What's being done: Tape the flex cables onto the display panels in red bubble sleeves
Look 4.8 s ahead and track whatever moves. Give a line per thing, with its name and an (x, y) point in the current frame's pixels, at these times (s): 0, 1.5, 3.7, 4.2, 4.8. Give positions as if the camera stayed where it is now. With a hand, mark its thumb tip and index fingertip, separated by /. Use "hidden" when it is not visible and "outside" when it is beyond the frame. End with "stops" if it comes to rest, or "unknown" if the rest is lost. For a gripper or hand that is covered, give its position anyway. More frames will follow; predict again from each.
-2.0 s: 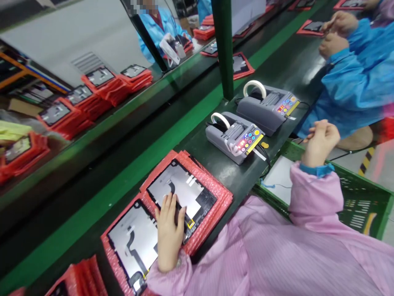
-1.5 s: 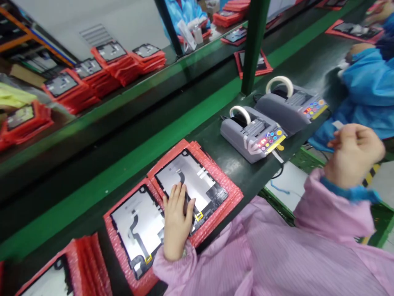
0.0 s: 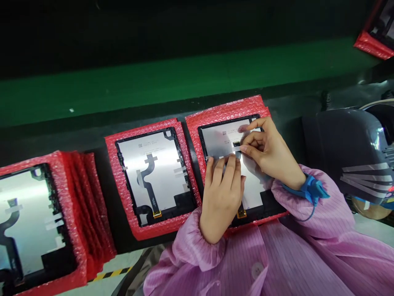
display panel in red bubble sleeve: (237, 164) (195, 176) (153, 199) stops
display panel in red bubble sleeve: (382, 29) (382, 29) hidden (322, 43) (343, 33)
short strip of white tape: (238, 149) (187, 148) hidden hidden hidden
left hand: (243, 177)/(240, 160) (160, 195)/(152, 182) unknown
right hand: (240, 148)/(248, 132) (292, 175)/(286, 169) (282, 165)/(277, 169) (293, 167)/(288, 171) (295, 166)/(289, 170)

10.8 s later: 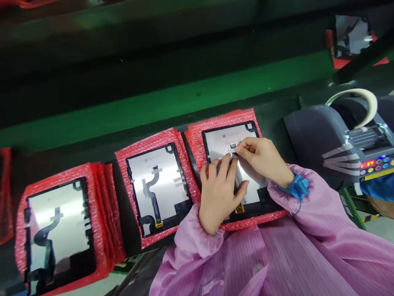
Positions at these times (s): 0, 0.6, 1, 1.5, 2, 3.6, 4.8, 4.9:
display panel in red bubble sleeve: (240, 169) (240, 169) (240, 169) (241, 171) (166, 192) (156, 196) stops
display panel in red bubble sleeve: (353, 39) (353, 39) (353, 39) (353, 39) (353, 39) (299, 56) (239, 165) (237, 167)
short strip of white tape: hidden hidden hidden (220, 172) (144, 193) hidden hidden hidden
short strip of white tape: (234, 150) (235, 151) (235, 151) (229, 148) (152, 166) hidden hidden hidden
left hand: (246, 180)/(236, 158) (247, 179)/(237, 157) (247, 180)/(237, 157) (205, 173)/(205, 170) (135, 195)/(129, 187) (324, 8)/(311, 17) (197, 137)/(187, 106) (196, 138)/(188, 107)
right hand: (237, 148)/(238, 155) (236, 148)/(239, 154) (241, 145)/(255, 150) (272, 152)/(269, 160) (237, 171)/(235, 170) (276, 163)/(271, 168) (278, 191)/(270, 168) (272, 191)/(270, 166)

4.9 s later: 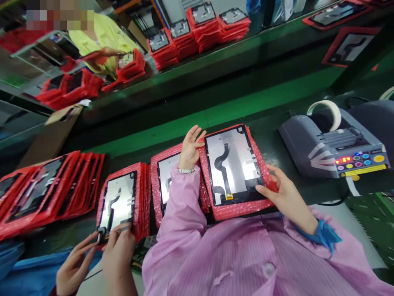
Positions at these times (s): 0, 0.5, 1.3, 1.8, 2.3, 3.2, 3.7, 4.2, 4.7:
short strip of white tape: (353, 187) (354, 186) (208, 164) (210, 164) (213, 164) hidden hidden hidden hidden
short strip of white tape: hidden hidden hidden hidden hidden hidden outside (223, 150) (223, 150)
left hand: (203, 144)/(199, 124) (203, 152)/(200, 145) (225, 181)/(222, 173) (225, 181)/(222, 173) (226, 181)/(223, 173) (232, 173)/(230, 159) (232, 170)/(229, 158) stops
right hand: (256, 182)/(259, 165) (361, 193)/(355, 194) (216, 159)/(218, 159) (216, 161)/(216, 161) (219, 159)/(218, 158) unknown

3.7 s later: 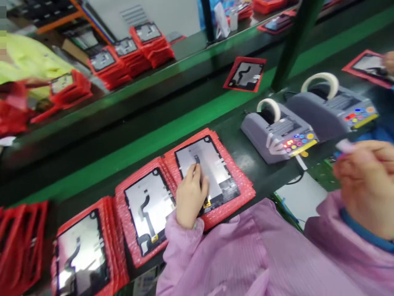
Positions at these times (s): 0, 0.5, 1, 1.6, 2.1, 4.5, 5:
display panel in red bubble sleeve: (207, 174) (207, 174) (207, 174) (207, 174) (202, 172) (143, 205) (143, 205)
display panel in red bubble sleeve: (246, 74) (246, 74) (246, 74) (246, 74) (246, 74) (196, 89) (200, 150)
short strip of white tape: (345, 146) (191, 159) (191, 159) (192, 158) (192, 158) hidden hidden
left hand: (205, 177)/(200, 165) (204, 175)/(199, 163) (204, 175)/(199, 163) (185, 174)/(184, 165) (172, 178)/(176, 177) unknown
right hand: (349, 143)/(339, 152) (197, 155)/(199, 159) (200, 155)/(201, 159) (215, 146)/(219, 140) (218, 147)/(220, 149) (192, 52)/(199, 46) (184, 89)/(191, 75)

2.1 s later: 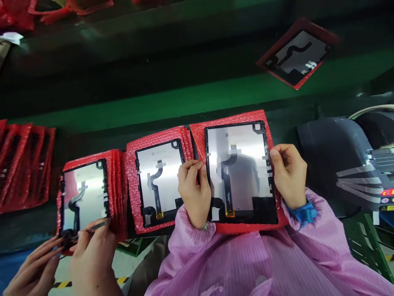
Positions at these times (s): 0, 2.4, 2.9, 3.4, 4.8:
display panel in red bubble sleeve: (239, 173) (161, 191) stops
display panel in red bubble sleeve: (297, 55) (264, 34) (252, 157) (278, 213) (248, 190)
right hand: (272, 151)/(272, 153) outside (330, 26)/outside unknown

